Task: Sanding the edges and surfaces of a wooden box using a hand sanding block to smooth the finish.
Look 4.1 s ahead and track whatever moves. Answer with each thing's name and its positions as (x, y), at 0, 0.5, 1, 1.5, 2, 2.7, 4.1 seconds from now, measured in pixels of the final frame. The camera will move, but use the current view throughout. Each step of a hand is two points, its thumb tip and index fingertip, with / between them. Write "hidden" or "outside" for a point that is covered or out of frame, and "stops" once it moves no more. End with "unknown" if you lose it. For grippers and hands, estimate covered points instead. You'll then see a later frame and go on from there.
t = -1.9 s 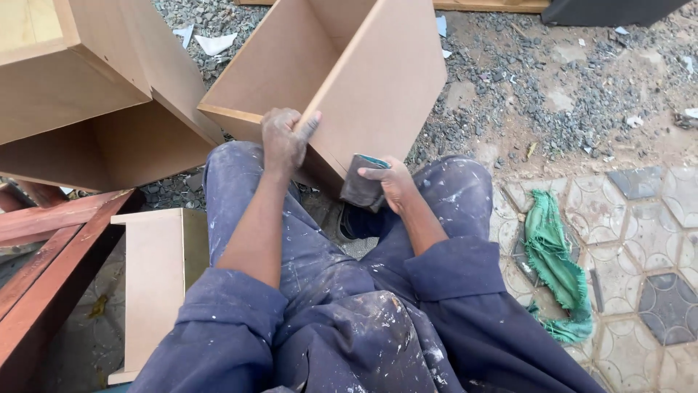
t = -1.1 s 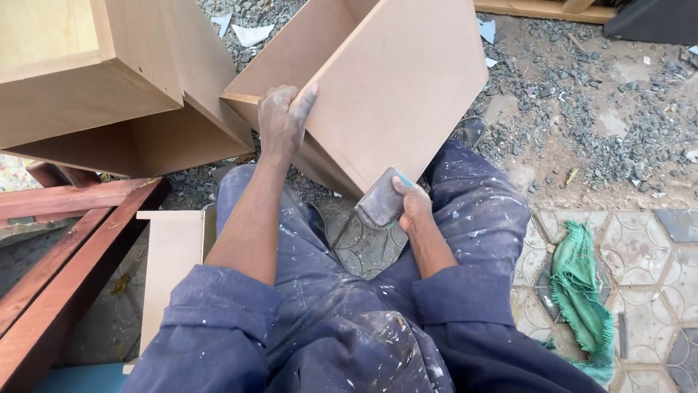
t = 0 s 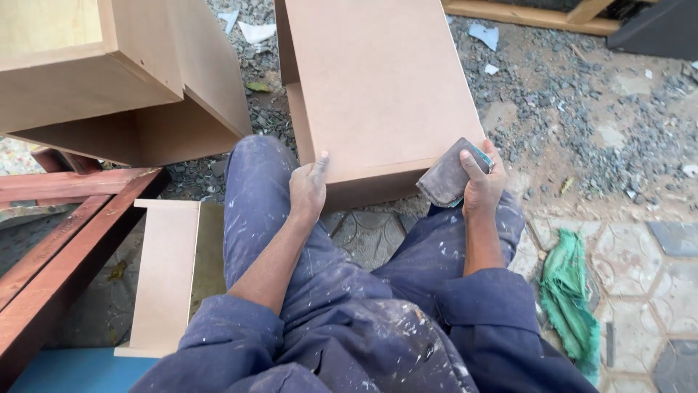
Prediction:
open tan MDF box: (376, 87) (379, 112) (378, 107) (378, 113) (380, 114) (380, 114) (369, 116)
gray and teal sanding block: (452, 172) (398, 202) (389, 199) (402, 195) (422, 195) (337, 186) (339, 194)
left hand: (323, 159)/(328, 180) (345, 171)/(343, 185) (335, 173)/(340, 184) (333, 162)/(343, 164) (314, 143)/(332, 152) (307, 142)/(331, 146) (296, 149)/(326, 145)
right hand: (461, 151)/(484, 141) (399, 182)/(411, 185) (389, 186)/(403, 174) (407, 181)/(431, 175) (418, 175)/(439, 171) (319, 173)/(343, 159) (328, 184)/(345, 169)

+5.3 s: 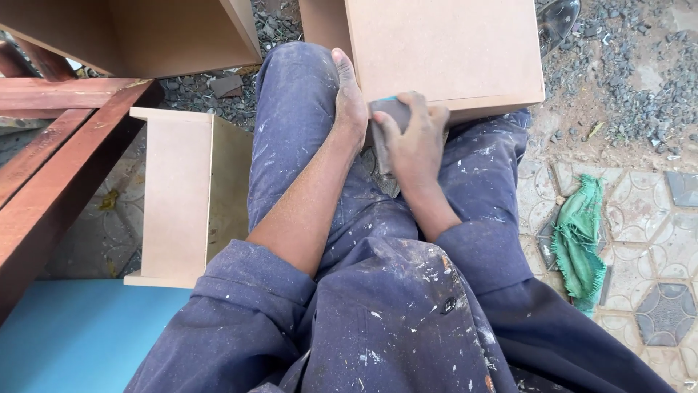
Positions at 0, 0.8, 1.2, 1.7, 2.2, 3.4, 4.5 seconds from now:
open tan MDF box: (431, 38) (428, 45) (429, 49) (426, 45) (425, 50) stops
gray and teal sanding block: (389, 129) (410, 132) (422, 130) (437, 151) (473, 138) (427, 135) (402, 138)
left hand: (334, 58)/(356, 63) (340, 59)/(357, 62) (335, 60)/(355, 57) (340, 58)/(356, 61) (335, 57)/(356, 60) (347, 60)/(367, 78) (337, 64)/(360, 68)
right hand: (377, 112)/(402, 98) (406, 109)/(433, 100) (421, 110)/(443, 105) (432, 129)/(454, 120) (467, 108)/(492, 110) (413, 104)/(457, 99) (395, 106)/(436, 102)

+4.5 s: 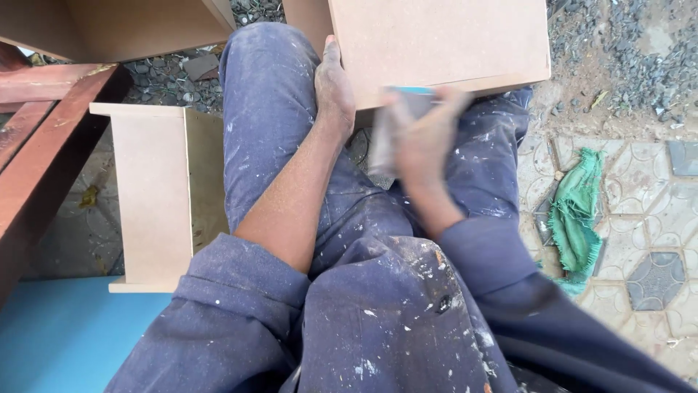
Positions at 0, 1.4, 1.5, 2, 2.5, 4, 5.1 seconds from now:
open tan MDF box: (423, 31) (427, 25) (425, 27) (425, 26) (421, 20) (421, 18) (425, 15)
gray and teal sanding block: (399, 129) (382, 133) (399, 131) (408, 131) (404, 128) (452, 126) (474, 113)
left hand: (326, 44)/(352, 47) (332, 47)/(354, 49) (332, 48)/(350, 51) (332, 44)/(349, 50) (330, 45)/(352, 50) (334, 38)/(352, 59) (330, 37)/(356, 65)
right hand: (391, 94)/(436, 89) (373, 112)/(413, 102) (390, 108)/(427, 96) (394, 96)/(436, 93) (390, 96)/(428, 88) (454, 93)/(478, 94) (474, 86)/(484, 81)

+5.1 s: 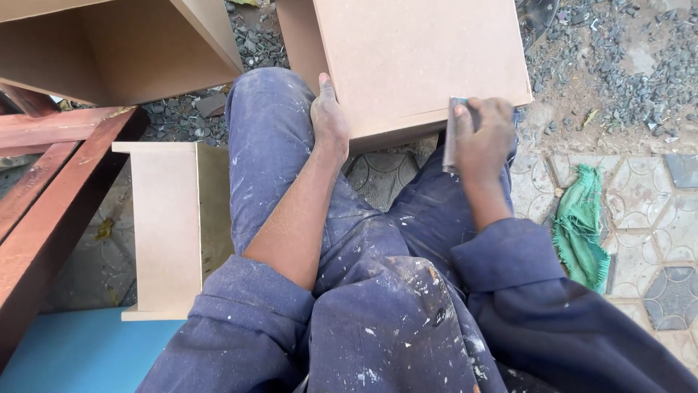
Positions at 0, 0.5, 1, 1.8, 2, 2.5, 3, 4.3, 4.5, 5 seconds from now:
gray and teal sanding block: (460, 134) (449, 130) (448, 130) (429, 139) (451, 139) (426, 138) (444, 135) (366, 158) (436, 141) (392, 144)
left hand: (319, 74)/(345, 97) (318, 74)/(342, 94) (318, 75)/(343, 82) (343, 78)/(352, 88) (343, 81)/(351, 87) (334, 70)/(352, 85) (357, 80)/(359, 89) (333, 69)/(356, 94) (326, 72)/(349, 94) (329, 75)/(333, 77)
right hand: (458, 110)/(467, 105) (425, 141)/(457, 104) (432, 145)/(454, 98) (423, 160)/(430, 110) (444, 142)/(450, 111) (394, 158)/(422, 109) (425, 158)/(453, 110) (366, 190)/(366, 142) (421, 167)/(439, 117) (375, 171)/(398, 120)

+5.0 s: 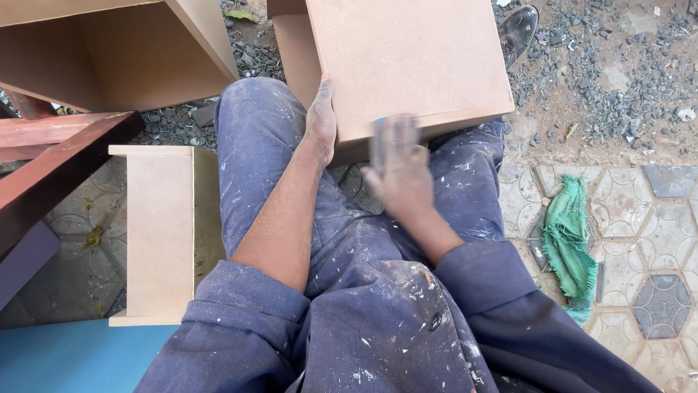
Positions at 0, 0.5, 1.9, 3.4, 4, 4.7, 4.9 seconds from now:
gray and teal sanding block: (385, 145) (363, 151) (416, 137) (429, 137) (441, 138) (366, 159) (412, 148)
right hand: (369, 172)/(390, 122) (362, 182)/(365, 122) (381, 153)/(433, 116) (400, 153)/(449, 108) (414, 157)/(462, 108) (363, 192)/(359, 142) (407, 178)/(410, 132)

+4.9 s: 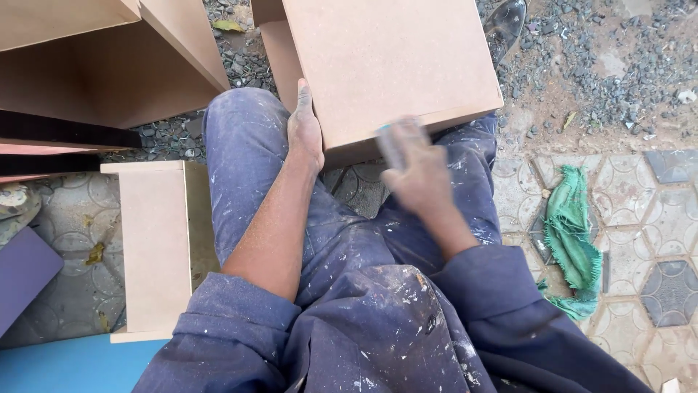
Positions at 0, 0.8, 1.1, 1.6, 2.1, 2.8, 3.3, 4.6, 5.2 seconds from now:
open tan MDF box: (377, 57) (379, 48) (379, 47) (379, 46) (373, 42) (360, 38) (364, 40) (375, 39) (374, 34)
gray and teal sanding block: (396, 148) (412, 140) (413, 140) (410, 139) (406, 140) (403, 144) (412, 142) (441, 143) (450, 133)
left hand: (306, 80)/(319, 92) (375, 173)/(373, 128) (379, 183)/(382, 135) (356, 169)/(315, 139) (335, 137)/(323, 118) (349, 173)/(326, 139) (366, 172)/(368, 135) (340, 124)/(335, 127) (351, 129)/(338, 128)
right hand: (392, 178)/(393, 132) (400, 168)/(417, 108) (402, 168)/(421, 109) (391, 170)/(426, 111) (384, 170)/(422, 113) (377, 173)/(417, 116) (389, 167)/(432, 114) (415, 156)/(463, 110) (431, 153)/(454, 110)

